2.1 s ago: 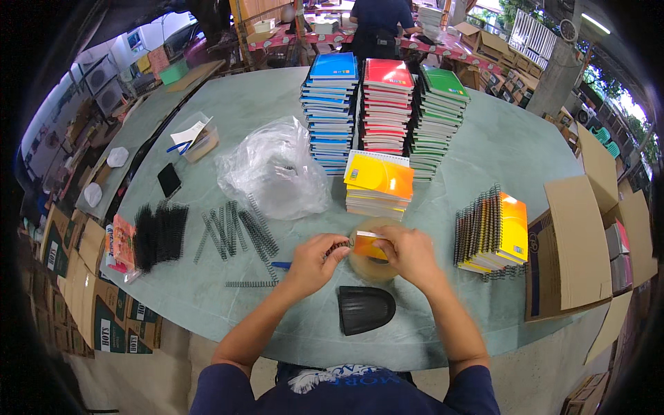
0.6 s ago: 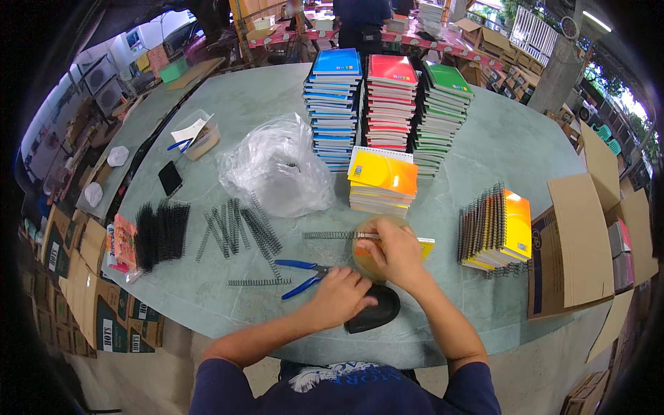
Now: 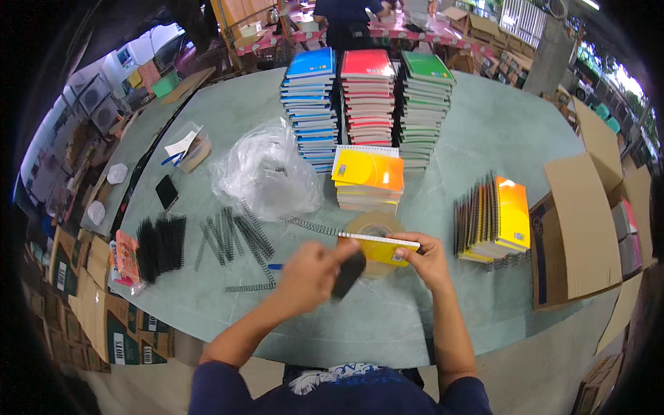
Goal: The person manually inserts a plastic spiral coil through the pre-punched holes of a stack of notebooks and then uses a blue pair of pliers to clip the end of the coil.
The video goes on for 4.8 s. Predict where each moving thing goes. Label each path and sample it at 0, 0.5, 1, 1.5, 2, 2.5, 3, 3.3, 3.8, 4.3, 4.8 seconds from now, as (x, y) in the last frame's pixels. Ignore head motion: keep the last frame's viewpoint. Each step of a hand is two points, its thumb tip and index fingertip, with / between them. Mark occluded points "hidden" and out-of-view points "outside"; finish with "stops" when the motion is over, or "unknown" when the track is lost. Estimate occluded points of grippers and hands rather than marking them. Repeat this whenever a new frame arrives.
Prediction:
yellow-orange notebook: (380, 250) (372, 244) (379, 244) (378, 247) (379, 248) (366, 244) (390, 235) (388, 240) (385, 249) (389, 251) (383, 252)
black spiral coil: (316, 227) (314, 227) (319, 231) (316, 230) (325, 223) (319, 222) (339, 209) hidden hidden hidden (329, 235)
black rounded rubber pad: (348, 273) (346, 315) (343, 311) (343, 311) (343, 311) (343, 311) (353, 314) (341, 243) (351, 236) (367, 236) (370, 271)
blue-handled pliers: (276, 267) (276, 267) (299, 271) (322, 250) (325, 247) (305, 265) (304, 252) stops
left hand: (331, 281)/(344, 260) (351, 305)/(352, 287) (286, 286)/(297, 264) (324, 262)/(321, 240) (319, 262)/(319, 231) (311, 281)/(301, 265) (364, 301)/(362, 279) (331, 235)/(335, 218) (338, 233)/(338, 213) (346, 223)/(342, 203) (364, 275)/(372, 257)
right hand: (392, 249)/(390, 237) (392, 249)/(390, 236) (353, 236)/(358, 231) (354, 240)/(356, 230) (351, 243)/(355, 232) (370, 243)/(372, 227) (399, 241)/(405, 231) (391, 243)/(390, 233) (385, 257)/(381, 244) stops

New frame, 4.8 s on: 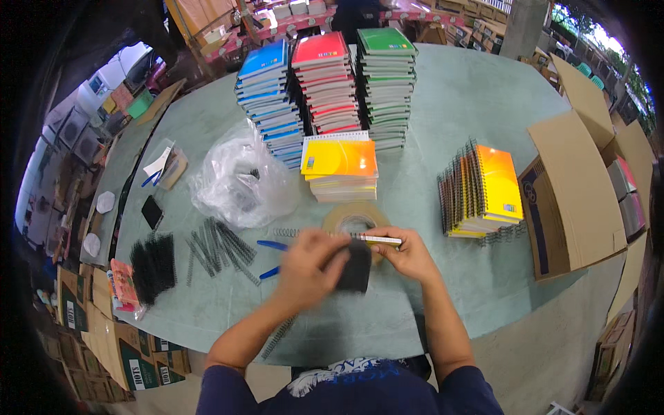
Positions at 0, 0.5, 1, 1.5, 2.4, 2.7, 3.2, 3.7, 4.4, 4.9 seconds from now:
yellow-orange notebook: (365, 242) (358, 241) (367, 242) (368, 249) (361, 241) (361, 241) (361, 237) (360, 235) (359, 232) (341, 228)
black spiral coil: (306, 232) (321, 233) (358, 236) (303, 226) (356, 237) (354, 237) (360, 233) (357, 229) (357, 228) (333, 222)
black rounded rubber pad: (350, 266) (354, 301) stops
left hand: (346, 269)/(351, 250) (357, 288)/(358, 273) (354, 246)/(356, 234) (362, 243)/(359, 235) (351, 245)/(349, 230) (351, 248)/(348, 224) (350, 247)/(345, 226) (354, 237)/(350, 220) (363, 238)/(357, 217) (386, 240)/(387, 231)
right hand: (370, 249)/(363, 234) (370, 247)/(365, 228) (383, 243)/(387, 228) (379, 250)/(375, 240) (369, 242)/(368, 230) (370, 241)/(372, 226) (370, 239)/(369, 222) (373, 236)/(370, 223) (378, 238)/(377, 231) (383, 239)/(378, 236)

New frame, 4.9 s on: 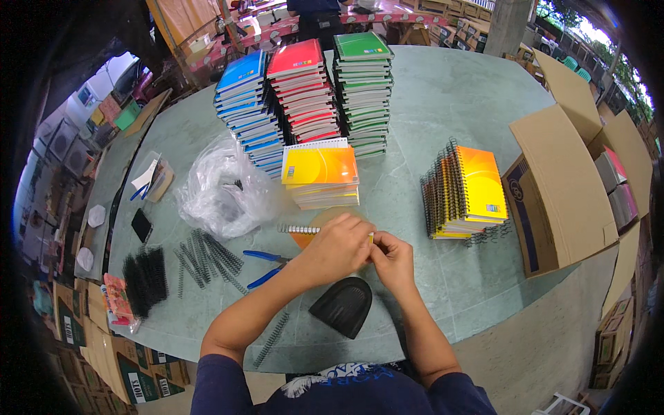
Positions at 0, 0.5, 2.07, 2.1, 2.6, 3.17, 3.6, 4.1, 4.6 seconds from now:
yellow-orange notebook: (322, 237) (312, 240) (480, 179) stops
black spiral coil: (314, 230) (303, 234) (458, 180) stops
yellow-orange notebook: (320, 166) (320, 166) (320, 166) (320, 166) (343, 172) (335, 211) (344, 215) (342, 244) (338, 252)
yellow-orange notebook: hidden hidden hidden hidden hidden (325, 197) (346, 234) (331, 217) (331, 217)
left hand: (367, 247)/(367, 238) (358, 256)/(357, 242) (405, 307)/(392, 292) (401, 310)/(391, 297) (353, 331)/(354, 324) (305, 230)/(305, 210) (326, 220)/(307, 198) (327, 259)/(323, 231) (303, 293)/(290, 281)
right hand: (365, 245)/(360, 243) (359, 247)/(354, 240) (323, 145)/(321, 131) (304, 157)/(301, 145) (319, 194)/(301, 181) (362, 215)/(362, 189) (358, 217)/(361, 202) (364, 244)/(367, 229) (333, 254)/(322, 244)

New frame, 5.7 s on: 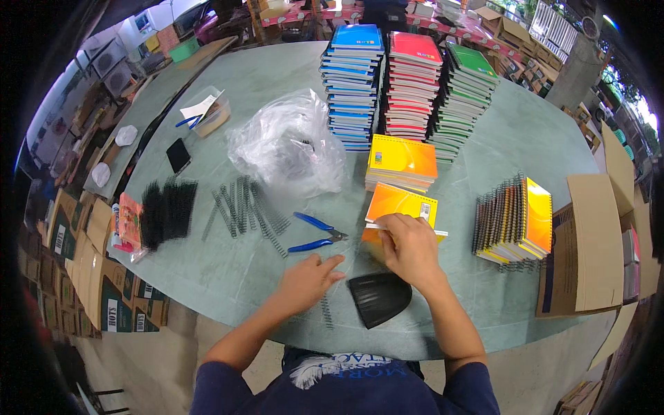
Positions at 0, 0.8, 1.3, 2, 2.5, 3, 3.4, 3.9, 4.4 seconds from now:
black rounded rubber pad: (380, 298) (380, 298) (380, 298) (385, 279) (389, 271) (403, 271) (413, 245) (383, 309) (383, 309)
yellow-orange notebook: (399, 234) (405, 234) (404, 234) (402, 236) (404, 238) (403, 234) (422, 243) (415, 240) (392, 231)
black spiral coil: (325, 306) (352, 227) (343, 235) (335, 219) (363, 223) (392, 221) (353, 212) (425, 238) (388, 223)
left hand: (336, 286)/(338, 267) (356, 232)/(354, 225) (346, 220)/(341, 215) (370, 296)/(378, 263) (362, 261)/(385, 245) (380, 255)/(399, 236) (392, 241)/(407, 217) (403, 244)/(406, 225) (433, 254)/(437, 240)
right hand: (382, 235)/(380, 225) (370, 229)/(375, 217) (375, 232)/(377, 220) (418, 238)/(422, 226) (418, 243)/(416, 231) (415, 247)/(414, 232) (412, 253)/(406, 237) (419, 247)/(415, 237) (415, 251)/(409, 245)

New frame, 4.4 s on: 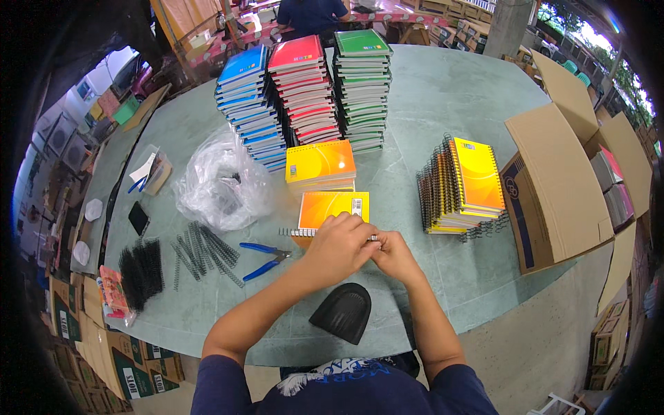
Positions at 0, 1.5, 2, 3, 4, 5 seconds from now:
yellow-orange notebook: (324, 238) (482, 174) stops
yellow-orange notebook: (334, 209) (333, 212) (348, 201) (333, 240) (342, 235) (343, 237)
black spiral coil: (311, 232) (459, 172) stops
black spiral coil: hidden hidden hidden hidden (185, 258) (287, 248)
left hand: (371, 248)/(371, 233) (309, 233)/(308, 219) (331, 227)/(320, 200) (308, 257)/(304, 244) (191, 264)/(184, 258) (297, 249)/(295, 239)
right hand: (360, 249)/(352, 244) (450, 208)/(463, 178) (368, 201)/(366, 194) (311, 250)/(308, 236) (324, 235)/(316, 225) (320, 243)/(317, 234)

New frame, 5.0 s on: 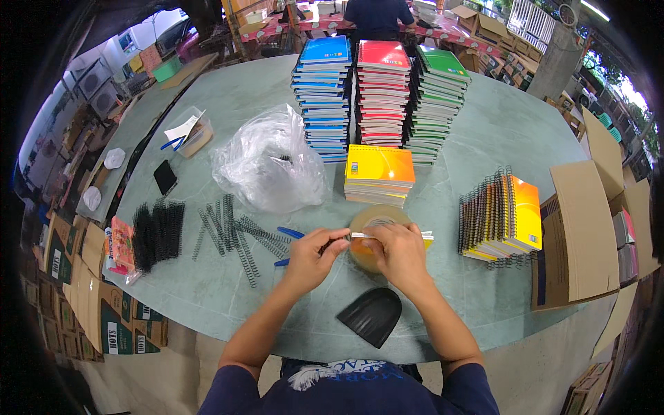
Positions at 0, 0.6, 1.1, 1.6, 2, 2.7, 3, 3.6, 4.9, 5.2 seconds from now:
black rounded rubber pad: (371, 315) (371, 315) (371, 315) (371, 315) (371, 315) (371, 315) (372, 309) (350, 280) (380, 247) (387, 301)
yellow-orange notebook: (390, 243) (389, 246) (391, 241) (387, 236) (390, 236) (382, 240) (375, 237) (383, 246) (394, 250) (380, 239)
black spiral coil: (334, 242) (334, 243) (331, 244) (328, 246) (333, 230) (336, 241) (320, 221) (320, 230) hidden (352, 223)
left hand: (345, 245)/(344, 235) (340, 249)/(336, 237) (333, 246)/(333, 234) (327, 235)/(324, 235) (329, 237)/(323, 233) (351, 277)/(342, 259) (370, 304)/(377, 278) (342, 266)/(351, 246) (367, 250)/(383, 229) (383, 289)/(382, 268)
right hand: (368, 244)/(368, 235) (363, 250)/(356, 237) (365, 242)/(372, 234) (349, 244)/(356, 235) (357, 238)/(362, 228) (344, 238)/(349, 228) (369, 236)/(373, 219) (388, 254)/(385, 240) (387, 260)/(381, 240) (390, 250)/(386, 232)

